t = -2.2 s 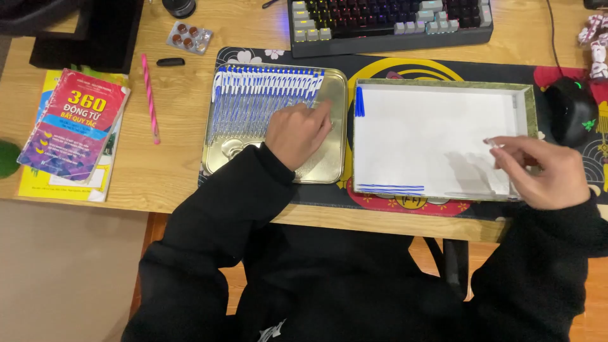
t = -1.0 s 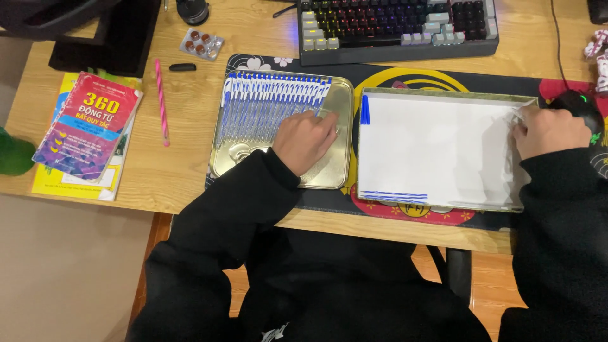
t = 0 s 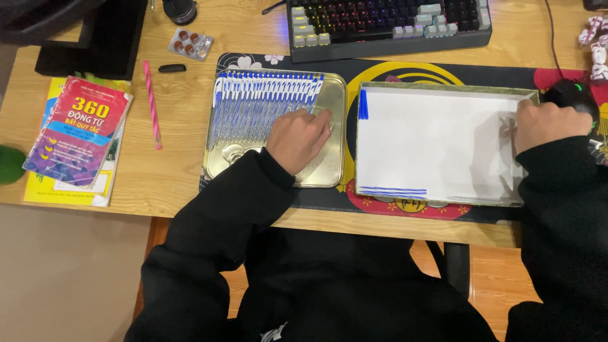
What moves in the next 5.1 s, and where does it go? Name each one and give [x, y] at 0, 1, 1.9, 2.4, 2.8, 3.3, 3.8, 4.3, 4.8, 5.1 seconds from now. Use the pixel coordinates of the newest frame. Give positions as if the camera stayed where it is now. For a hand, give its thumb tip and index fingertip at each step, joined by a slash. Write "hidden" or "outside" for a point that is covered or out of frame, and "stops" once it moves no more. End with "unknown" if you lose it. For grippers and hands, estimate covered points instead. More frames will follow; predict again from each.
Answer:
clear pen barrel with white clip: hidden hidden hidden [439, 113] [417, 115] [387, 118] [385, 94] [388, 104] [382, 107] [381, 107]
left hand: [323, 124]/[326, 118] [324, 123]/[327, 120] [325, 124]/[328, 121] [337, 121]/[340, 118] [370, 145]/[372, 135] [352, 126]/[362, 116] [352, 118]/[354, 104] [355, 122]/[356, 110] stops
right hand: [524, 119]/[531, 124] [522, 116]/[527, 121] [516, 127]/[522, 132] [448, 106]/[465, 120] [379, 128]/[390, 127] [391, 120]/[396, 111] [429, 83]/[427, 74] [433, 79]/[433, 79] [411, 99]/[412, 86] [380, 146]/[376, 132]

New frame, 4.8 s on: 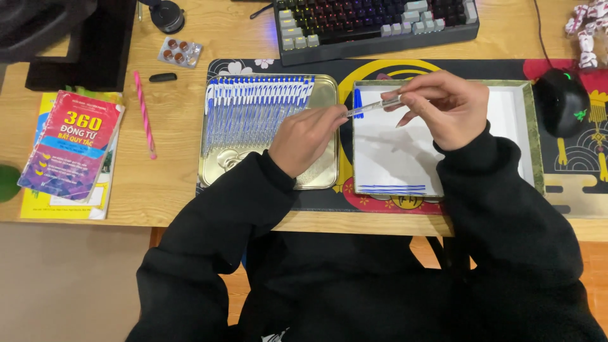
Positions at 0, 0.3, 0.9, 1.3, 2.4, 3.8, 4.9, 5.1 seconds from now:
thin blue ink refill: [392, 185] [392, 185] [392, 185] [389, 185] [395, 142] [471, 79] hidden hidden
right hand: [400, 97]/[401, 85] [372, 145]/[368, 131] [377, 193]/[379, 185] [373, 184]/[376, 178] [384, 141]/[373, 145] [418, 84]/[416, 79] [361, 142]/[358, 109] [361, 145]/[358, 106]

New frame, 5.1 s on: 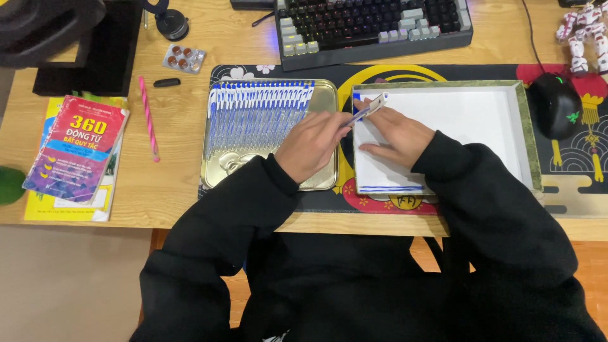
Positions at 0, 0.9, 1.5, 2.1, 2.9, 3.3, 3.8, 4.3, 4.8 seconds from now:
clear pen barrel with white clip: [362, 113] [370, 114] [373, 118] [374, 119] [369, 109] [368, 109] [368, 110] [369, 114] [378, 141]
blue pen plunger: hidden [391, 125] [397, 123] [392, 107] [424, 96] [423, 99] [423, 101] [422, 101] [439, 127]
left hand: [346, 131]/[354, 119] [347, 134]/[355, 122] [346, 135]/[354, 125] [346, 134]/[354, 124] [339, 126]/[340, 118] [338, 126]/[340, 116] [340, 127]/[342, 116] [341, 131]/[344, 119] [350, 148]/[365, 150]
right hand: [360, 146]/[357, 109] [380, 128]/[382, 122] [384, 124]/[392, 115] [379, 109]/[378, 99] [399, 102]/[395, 95] [396, 105]/[399, 99] [397, 110]/[398, 102] [399, 109]/[398, 102] [419, 148]/[406, 141]

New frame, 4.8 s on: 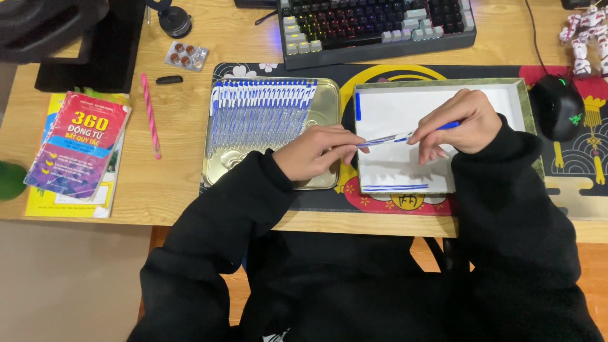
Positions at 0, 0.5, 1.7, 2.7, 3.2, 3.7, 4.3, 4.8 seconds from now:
clear pen barrel with white clip: [382, 141] [383, 133] [378, 130] [371, 136] [348, 114] [321, 110] [318, 109] [313, 109]
blue pen plunger: [444, 126] [433, 127] [419, 128] [401, 125] [365, 83] [328, 87] [324, 89] [320, 87]
left hand: [353, 147]/[368, 149] [350, 136]/[367, 132] [347, 136]/[362, 129] [355, 149]/[369, 132] [345, 133]/[355, 98] [324, 134]/[323, 101] [311, 131]/[318, 101] [305, 129]/[312, 107]
right hand: [423, 147]/[410, 140] [412, 152]/[386, 130] [422, 130]/[388, 125] [374, 137]/[370, 134] [386, 112]/[376, 92] [381, 119]/[373, 113] [381, 118]/[375, 117] [380, 119]/[375, 119]

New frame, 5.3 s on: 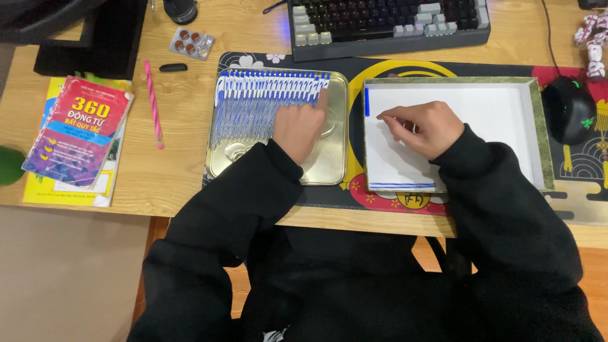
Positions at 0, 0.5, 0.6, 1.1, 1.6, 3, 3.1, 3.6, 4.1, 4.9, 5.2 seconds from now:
left hand: [314, 117]/[322, 95] [337, 105]/[323, 105] [340, 99]/[327, 110] [325, 118]/[331, 129] [347, 124]/[330, 143] [338, 125]/[325, 154] [338, 125]/[327, 153] [332, 100]/[324, 117] [334, 108]/[327, 104] [328, 116]/[325, 109] [321, 114]/[319, 101]
right hand: [389, 116]/[382, 114] [399, 106]/[400, 135] [411, 104]/[409, 136] [437, 98]/[417, 117] [420, 104]/[403, 82] [407, 110]/[392, 97] [406, 112]/[409, 74] [436, 107]/[432, 144] [424, 111]/[423, 144] [423, 121]/[414, 148] [422, 123]/[413, 148]

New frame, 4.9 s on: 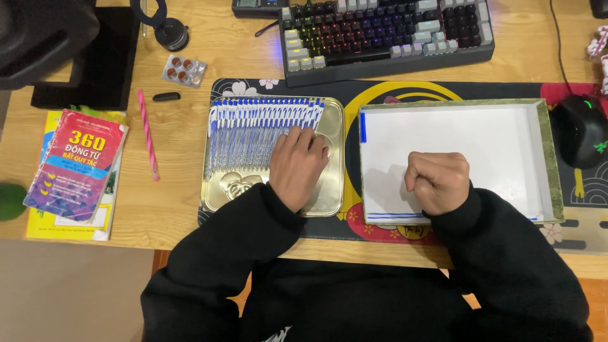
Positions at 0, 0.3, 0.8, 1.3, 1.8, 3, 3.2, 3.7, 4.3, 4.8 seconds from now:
clear pen barrel with white clip: [316, 123] [316, 122] [322, 138] [332, 146] [356, 151] [356, 149] [358, 149] [376, 168] [375, 177] [369, 169]
blue pen plunger: [322, 101] [322, 103] [336, 116] [350, 121] [388, 132] [378, 125] [377, 126] [405, 151] [411, 152] [416, 154]
left hand: [323, 148]/[321, 141] [317, 147]/[314, 133] [317, 150]/[313, 145] [330, 156]/[331, 140] [347, 164]/[362, 142] [348, 169]/[360, 144] [349, 167]/[361, 144] [357, 179]/[379, 163] [359, 186]/[381, 170] [354, 179]/[375, 163]
right hand: [421, 160]/[412, 191] [420, 163]/[411, 191] [419, 166]/[408, 192] [397, 173]/[382, 187] [371, 201]/[361, 199] [360, 187]/[364, 193] [365, 188]/[368, 200] [410, 145]/[406, 172] [396, 144]/[419, 186] [419, 124]/[430, 167]

